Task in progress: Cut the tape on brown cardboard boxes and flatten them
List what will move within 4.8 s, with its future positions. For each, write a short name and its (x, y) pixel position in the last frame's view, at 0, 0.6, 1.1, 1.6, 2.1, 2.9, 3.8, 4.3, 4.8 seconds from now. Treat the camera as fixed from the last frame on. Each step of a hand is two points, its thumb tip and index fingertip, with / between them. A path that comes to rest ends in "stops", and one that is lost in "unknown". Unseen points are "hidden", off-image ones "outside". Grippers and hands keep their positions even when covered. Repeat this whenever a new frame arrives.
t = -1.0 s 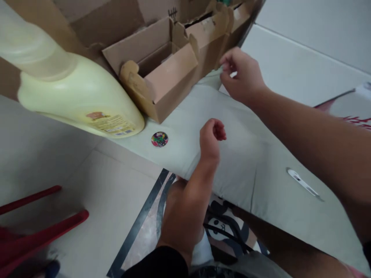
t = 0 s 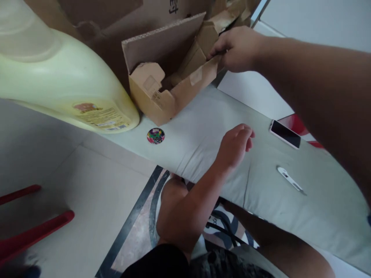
brown cardboard box: (171, 77) (250, 133) (273, 135) (298, 138) (304, 137) (321, 172) (330, 172) (330, 170) (319, 164)
brown cardboard box: (223, 27) (223, 54) (232, 64) (240, 75) (226, 92) stops
left hand: (250, 130)/(251, 139) (336, 241)/(312, 234) (343, 231)/(316, 229) (338, 218)/(320, 223) (333, 203)/(315, 212) (357, 162)/(329, 161) (331, 172)/(331, 155) (321, 164)/(319, 149) (311, 169)/(306, 138)
right hand: (224, 63)/(208, 58) (269, 89)/(255, 94) unknown

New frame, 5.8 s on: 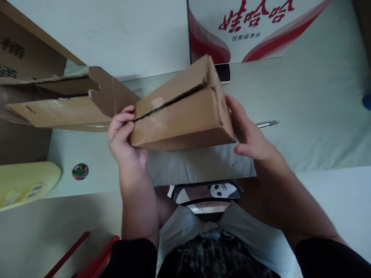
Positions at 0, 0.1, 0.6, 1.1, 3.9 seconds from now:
brown cardboard box: (183, 110) (179, 116) (196, 113) (200, 106) (208, 127)
left hand: (133, 126)/(132, 121) (122, 125)/(125, 123) (133, 127)/(131, 115) (116, 118)/(140, 109) (174, 136)/(179, 125)
right hand: (227, 153)/(220, 100) (216, 163)/(218, 101) (245, 128)/(230, 98) (279, 96)/(238, 100) unknown

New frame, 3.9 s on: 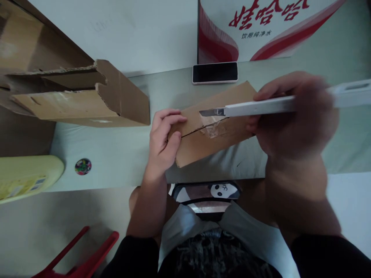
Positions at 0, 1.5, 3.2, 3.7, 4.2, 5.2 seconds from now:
brown cardboard box: (214, 125) (213, 125) (214, 124) (216, 123) (217, 123) (216, 148)
white utility knife: hidden (289, 88) (305, 90) hidden hidden (242, 102)
left hand: (181, 133)/(186, 122) (181, 132)/(186, 120) (182, 132)/(185, 121) (187, 139)/(177, 113) (178, 130)/(180, 122) (174, 122)/(170, 120)

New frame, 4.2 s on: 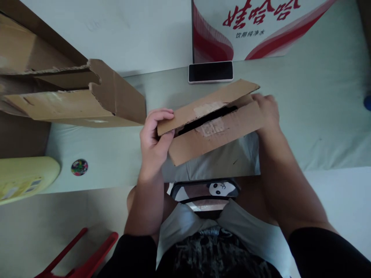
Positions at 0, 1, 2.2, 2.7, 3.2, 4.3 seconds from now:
brown cardboard box: (212, 122) (211, 146) (214, 129) (209, 117) (213, 117) (188, 101)
left hand: (173, 130)/(175, 121) (169, 121)/(166, 120) (170, 145)/(140, 105) (137, 130)/(154, 109) (161, 200)/(164, 103) (141, 142)/(133, 106)
right hand: (244, 107)/(245, 106) (238, 151)/(226, 137) (268, 115)/(256, 103) (260, 106)/(249, 82) (269, 105)/(259, 74) (256, 114)/(243, 96)

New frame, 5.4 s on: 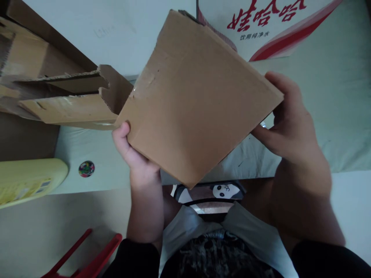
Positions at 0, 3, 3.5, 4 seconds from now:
brown cardboard box: (197, 100) (183, 112) (186, 106) (188, 136)
left hand: (122, 122)/(137, 108) (103, 136)/(127, 122) (98, 134)/(117, 106) (120, 130)/(134, 121)
right hand: (239, 128)/(263, 75) (209, 162)/(210, 146) (287, 100)/(285, 86) (243, 109)/(249, 116)

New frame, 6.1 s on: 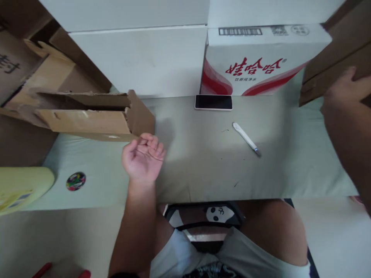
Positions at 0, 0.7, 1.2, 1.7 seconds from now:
brown cardboard box: (352, 94) (307, 64) stops
brown cardboard box: (96, 116) (96, 116) (102, 116) (120, 114)
left hand: (136, 130)/(148, 140) (119, 130)/(136, 144) (72, 147)/(75, 160) (70, 152)/(71, 155)

